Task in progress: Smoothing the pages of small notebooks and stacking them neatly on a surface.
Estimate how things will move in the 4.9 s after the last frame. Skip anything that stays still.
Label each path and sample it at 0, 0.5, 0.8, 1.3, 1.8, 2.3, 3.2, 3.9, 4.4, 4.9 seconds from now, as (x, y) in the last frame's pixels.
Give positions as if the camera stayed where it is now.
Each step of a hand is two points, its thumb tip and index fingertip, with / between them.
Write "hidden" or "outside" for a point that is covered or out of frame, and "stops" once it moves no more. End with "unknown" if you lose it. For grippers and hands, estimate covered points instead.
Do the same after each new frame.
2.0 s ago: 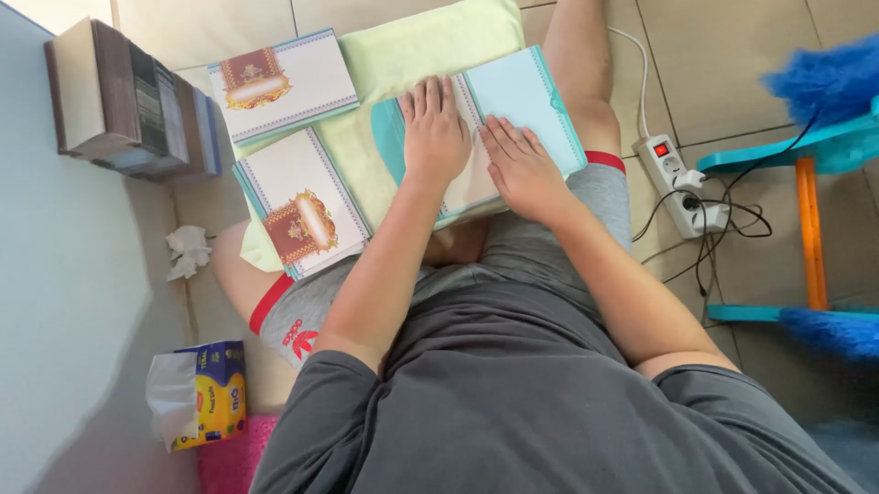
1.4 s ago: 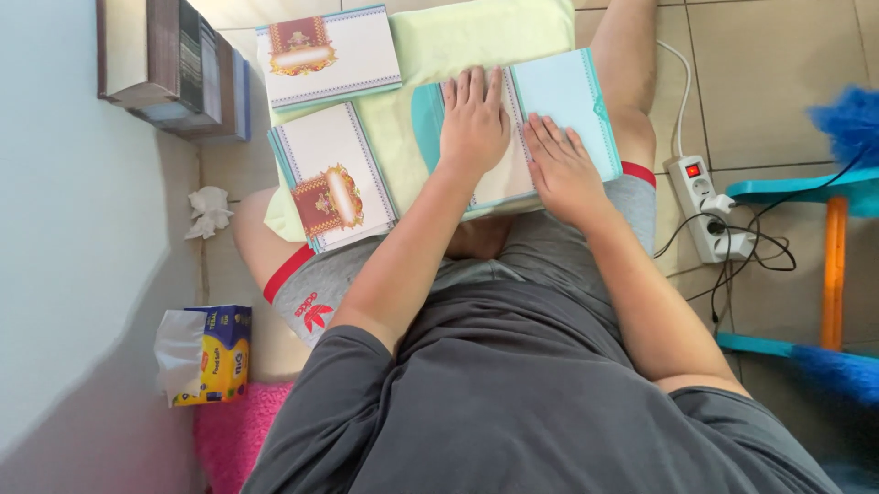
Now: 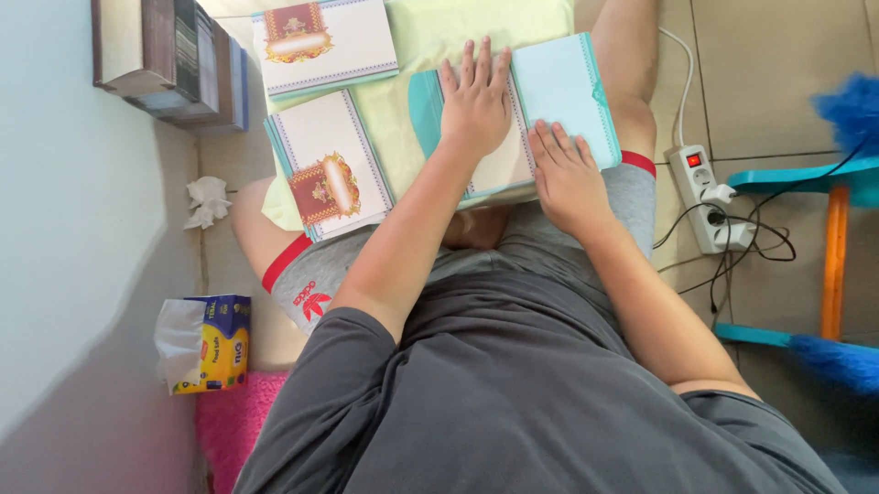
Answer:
white and teal folding invitation card: (478, 132) (476, 128) (481, 122) (503, 106) (511, 77) (479, 130) (464, 134) stops
left hand: (505, 89)/(502, 48) (494, 87)/(488, 48) (490, 87)/(487, 50) (537, 109)/(550, 92) (466, 58)/(449, 38) (487, 125)/(492, 83) (483, 116)/(473, 75) stops
right hand: (537, 172)/(533, 130) (534, 151)/(534, 109) (528, 169)/(535, 127) (546, 153)/(540, 140) (558, 127)/(563, 100) (522, 162)/(518, 122) (522, 153)/(493, 116) (513, 146)/(490, 106) (492, 114)/(481, 69) (497, 116)/(484, 76)

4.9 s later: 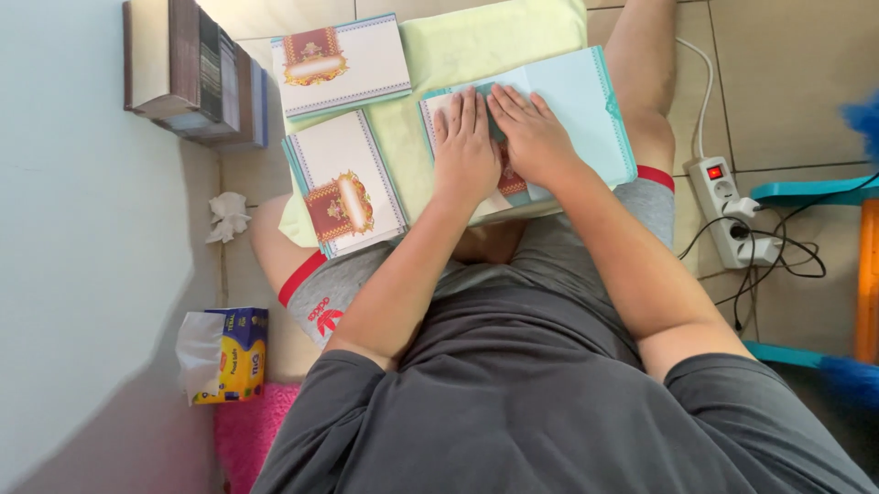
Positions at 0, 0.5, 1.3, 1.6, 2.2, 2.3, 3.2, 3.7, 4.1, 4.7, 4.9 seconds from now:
white and teal folding invitation card: (470, 155) (468, 153) (475, 153) (487, 146) (472, 155) stops
left hand: (494, 140)/(479, 99) (491, 139)/(472, 98) (470, 136)/(487, 117) (500, 138)/(522, 119) (495, 139)/(500, 116) (497, 143)/(497, 101) (495, 144)/(493, 106) (494, 143)/(487, 103) (495, 144)/(488, 103) (497, 137)/(483, 98) (495, 137)/(482, 99)
right hand: (504, 136)/(491, 98) (519, 176)/(502, 140) (521, 184)/(518, 127) (535, 168)/(525, 138) (508, 183)/(499, 155) (515, 186)/(512, 138) (526, 183)/(506, 147) (520, 161)/(499, 126) (520, 162)/(500, 130) (510, 150)/(501, 116) (508, 147)/(501, 111)

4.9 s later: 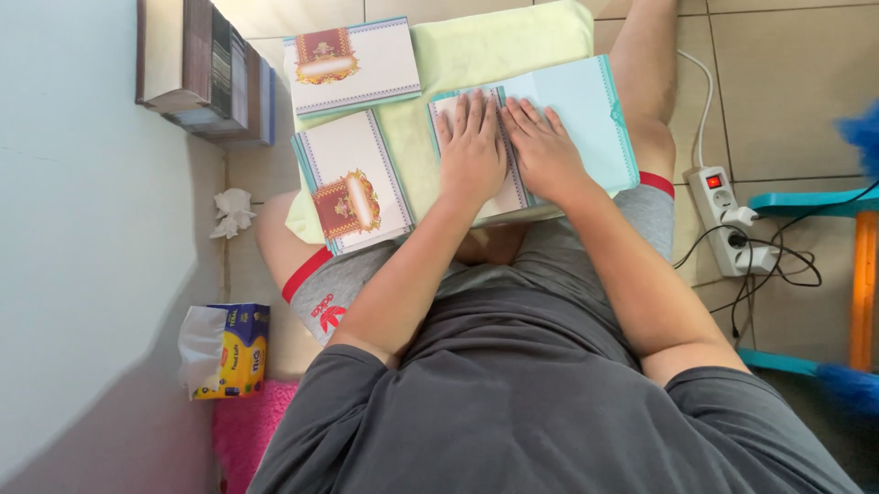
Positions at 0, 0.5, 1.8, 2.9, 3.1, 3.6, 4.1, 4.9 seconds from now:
white and teal folding invitation card: (479, 155) (477, 158) (484, 154) (474, 145) (420, 143) (369, 172) (352, 181) (352, 181)
white and teal folding invitation card: (566, 110) (566, 110) (566, 110) (566, 110) (566, 110) (566, 110) (566, 110) (540, 135)
left hand: (500, 136)/(489, 99) (498, 144)/(486, 106) (508, 123)/(499, 84) (487, 176)/(497, 136) (384, 181)/(379, 157) (369, 225)/(331, 192) (421, 227)/(405, 203) (555, 151)/(554, 120)
right hand: (513, 147)/(507, 111) (509, 137)/(498, 101) (510, 127)/(506, 92) (564, 117)/(555, 88) (462, 165)/(472, 122) (406, 175)/(415, 123) (446, 174)/(453, 119) (584, 146)/(633, 118)

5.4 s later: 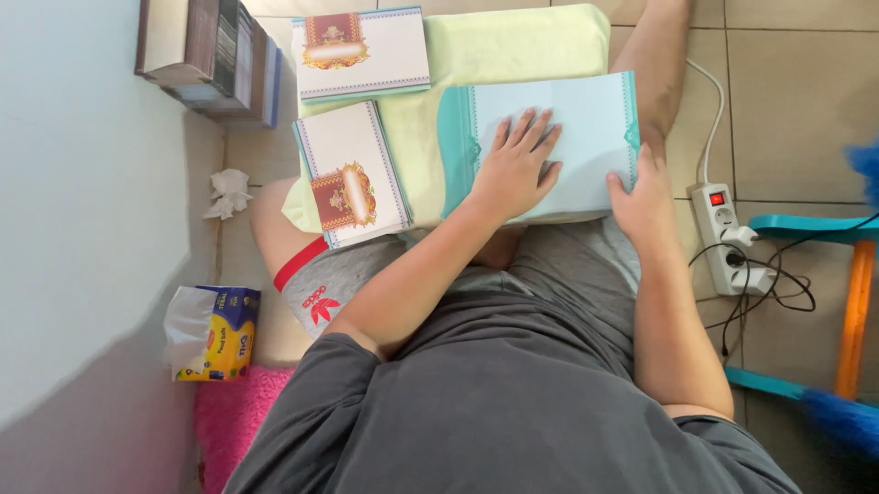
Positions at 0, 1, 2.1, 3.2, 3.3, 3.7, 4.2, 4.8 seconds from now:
white and teal folding invitation card: (543, 148) (518, 140) (498, 154) stops
left hand: (558, 164)/(559, 128) (518, 136)/(517, 99) (535, 131)/(528, 93) (533, 130)/(526, 91) (531, 128)/(525, 91) (535, 135)/(525, 93) (534, 131)/(523, 90) (545, 130)/(551, 89)
right hand: (610, 177)/(642, 149) (556, 180)/(555, 141) (551, 166)/(546, 127) (548, 122)/(542, 88) (547, 147)/(545, 111) (547, 135)/(541, 102) (556, 178)/(550, 142) (556, 189)/(557, 149)

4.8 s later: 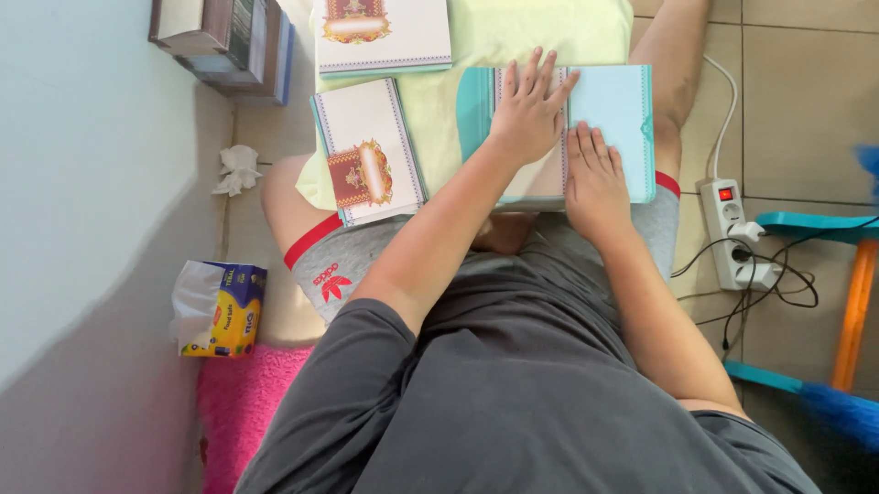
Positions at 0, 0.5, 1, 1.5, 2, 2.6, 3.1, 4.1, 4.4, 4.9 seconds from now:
white and teal folding invitation card: (516, 134) (517, 132) (529, 133) (595, 140) (545, 118) (510, 133) (512, 137) (515, 140) (524, 138) (532, 132)
left hand: (561, 112)/(571, 69) (544, 126)/(549, 77) (533, 112)/(541, 70) (580, 104)/(576, 91) (519, 111)/(513, 42) (542, 131)/(539, 88) (538, 130)/(531, 99) (537, 127)/(528, 97) (528, 122)/(529, 96) (546, 116)/(565, 104)
right hand: (571, 175)/(575, 133) (569, 166)/(579, 139) (585, 140)/(576, 132) (647, 125)/(660, 99) (581, 145)/(584, 126) (557, 151)/(550, 116) (568, 173)/(552, 133) (558, 138)/(550, 98) (561, 176)/(562, 140) (594, 148)/(593, 106)

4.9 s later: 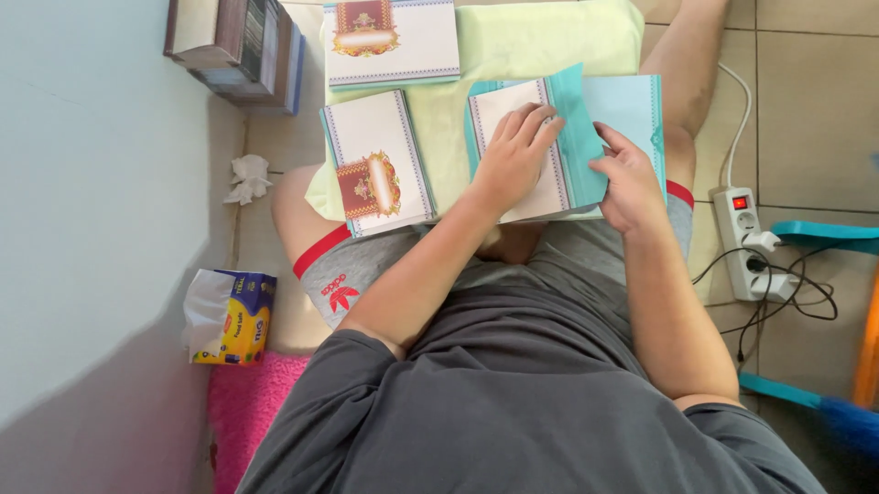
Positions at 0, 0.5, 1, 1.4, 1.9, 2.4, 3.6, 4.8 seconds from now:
white and teal folding invitation card: (533, 148) (526, 148) (517, 159) stops
left hand: (546, 134)/(564, 122) (554, 140)/(560, 145) (539, 142)/(540, 108) (540, 142)/(534, 102) (540, 139)/(528, 97) (536, 137)/(527, 97) (531, 139)/(522, 98) (538, 131)/(534, 89)
right hand: (596, 164)/(594, 123) (610, 145)/(566, 129) (563, 196)/(547, 166) (552, 140)/(544, 104) (555, 171)/(549, 135) (562, 202)/(555, 164) (556, 186)/(552, 143) (561, 203)/(555, 160)

